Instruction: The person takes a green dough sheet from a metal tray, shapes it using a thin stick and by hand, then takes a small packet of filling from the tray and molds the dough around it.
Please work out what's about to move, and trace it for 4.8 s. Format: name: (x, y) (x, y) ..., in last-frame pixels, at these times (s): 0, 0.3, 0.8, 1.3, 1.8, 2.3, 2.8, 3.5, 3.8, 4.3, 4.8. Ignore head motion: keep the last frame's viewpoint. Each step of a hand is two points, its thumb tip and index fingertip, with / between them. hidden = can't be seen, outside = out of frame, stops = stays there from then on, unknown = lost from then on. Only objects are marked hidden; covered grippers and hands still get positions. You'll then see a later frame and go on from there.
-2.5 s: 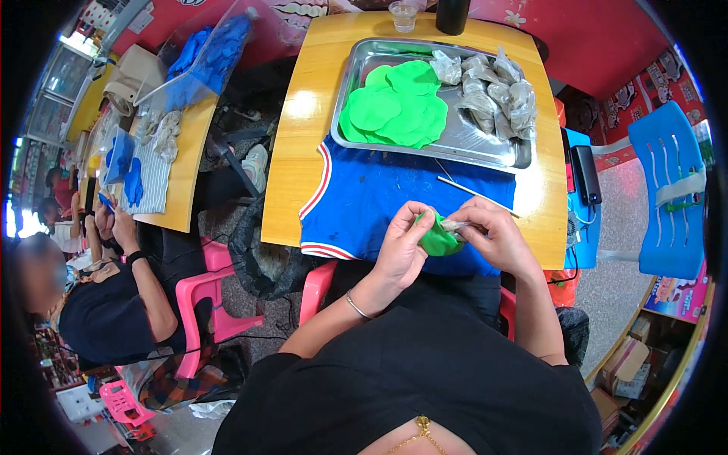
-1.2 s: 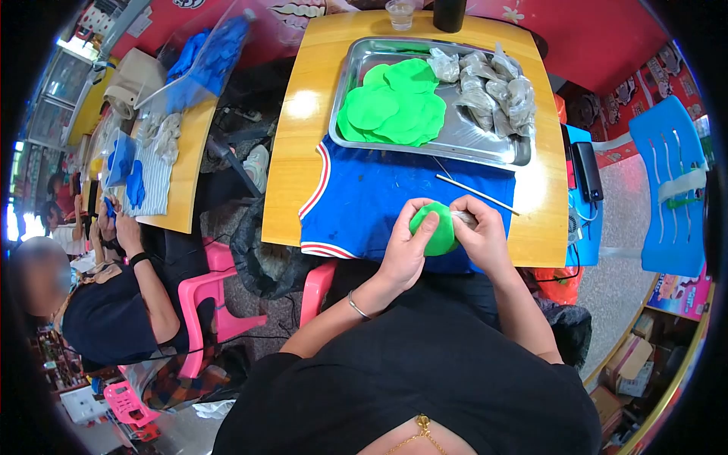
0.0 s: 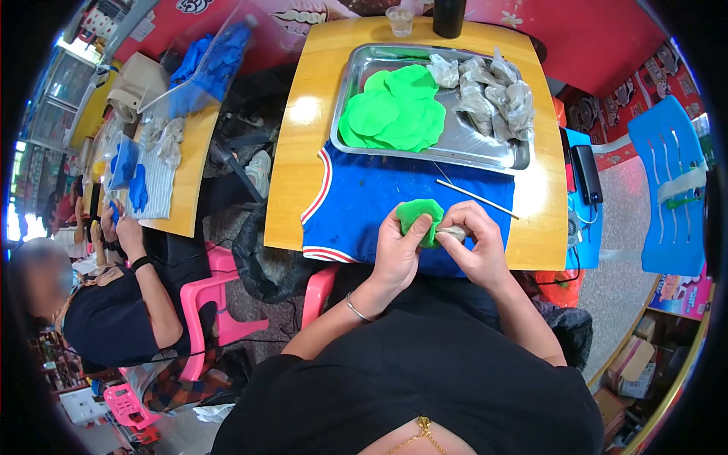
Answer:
green dough sheet: (420, 220) (422, 220) (423, 220) (420, 224) (423, 231) (421, 235) (427, 233) (439, 229) (444, 227) (452, 224) (448, 234)
left hand: (424, 215)/(425, 209) (427, 221)/(433, 212) (419, 214)/(428, 214) (416, 213)/(418, 207) (418, 214)/(436, 217) (429, 238)/(420, 228) (423, 229)/(418, 230) (428, 244)/(421, 242) (433, 243)/(427, 239) (439, 239)/(437, 234) (439, 241)/(439, 235)
right hand: (443, 233)/(446, 223) (445, 228)/(445, 220) (440, 235)/(434, 220) (436, 238)/(440, 226) (449, 237)/(446, 217) (441, 230)/(453, 222) (442, 238)/(445, 227) (448, 233)/(450, 225) (447, 237)/(448, 228) (464, 231)/(469, 219) (457, 235)/(464, 207)

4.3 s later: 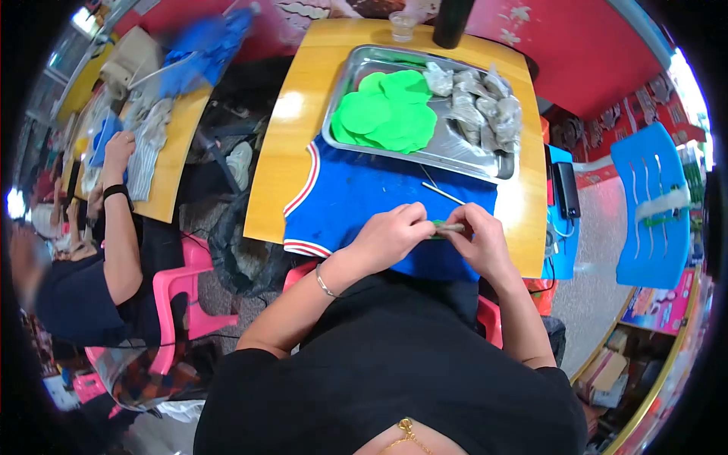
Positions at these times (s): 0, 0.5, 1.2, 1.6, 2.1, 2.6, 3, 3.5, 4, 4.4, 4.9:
green dough sheet: (438, 225) (433, 235) (438, 237) (438, 236) (435, 229) (434, 230) (433, 228) (421, 226) (427, 220) stops
small grey filling packet: (450, 229) (448, 225) (443, 227) (444, 229) hidden hidden hidden (429, 226) hidden hidden hidden
left hand: (424, 239)/(423, 234) (424, 241)/(425, 235) (427, 247)/(433, 232) (428, 246)/(427, 235) (426, 246)/(430, 229) (425, 244)/(426, 228) (420, 245)/(420, 234) (418, 241)/(420, 211) (421, 215)/(424, 208) (415, 209)/(418, 204) (414, 218)/(414, 201)
right hand: (448, 233)/(454, 222) (441, 237)/(450, 210) (451, 233)/(456, 222) (449, 233)/(456, 222) (447, 231)/(454, 222) (448, 232)/(449, 224) (446, 231)/(447, 222) (446, 228)/(439, 221) (431, 236)/(437, 212) (419, 238)/(432, 216) (420, 239)/(436, 225)

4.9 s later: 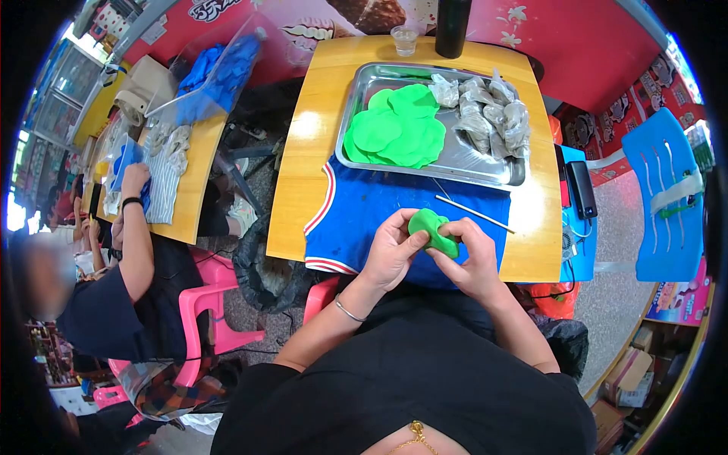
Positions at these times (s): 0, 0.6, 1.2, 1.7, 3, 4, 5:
green dough sheet: (433, 232) (425, 230) (434, 231) (432, 235) (425, 237) (418, 236) (419, 235)
left hand: (425, 232)/(425, 216) (425, 236)/(426, 217) (424, 231)/(428, 215) (429, 230)/(432, 217) (415, 220)/(418, 232) (396, 217)/(411, 229) (423, 233)/(420, 224)
right hand: (432, 252)/(446, 238) (435, 249)/(432, 226) (440, 251)/(447, 222) (441, 255)/(445, 230) (424, 260)/(440, 252) (422, 259)/(429, 240) (435, 249)/(432, 237)

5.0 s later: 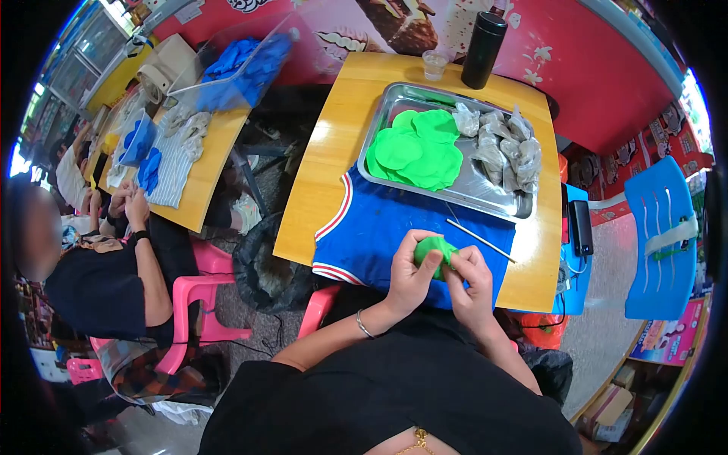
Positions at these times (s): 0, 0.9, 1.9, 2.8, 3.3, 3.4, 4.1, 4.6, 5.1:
green dough sheet: (435, 254) (460, 257) (465, 258) (461, 257) (451, 250) (450, 251) (445, 248) (439, 255) (437, 255)
left hand: (440, 252)/(436, 244) (454, 264)/(453, 248) (426, 238)/(467, 239) (455, 259)/(464, 244) (442, 246)/(449, 234) (441, 244)/(449, 234) (439, 241)/(446, 231) (436, 240)/(441, 234) (433, 241)/(438, 237)
right hand: (446, 269)/(445, 257) (471, 257)/(479, 259) (481, 244)/(489, 258) (489, 230)/(485, 240) (469, 257)/(476, 254) (468, 260)/(474, 256) (462, 262)/(464, 246) (446, 270)/(449, 264) (446, 275)/(451, 257)

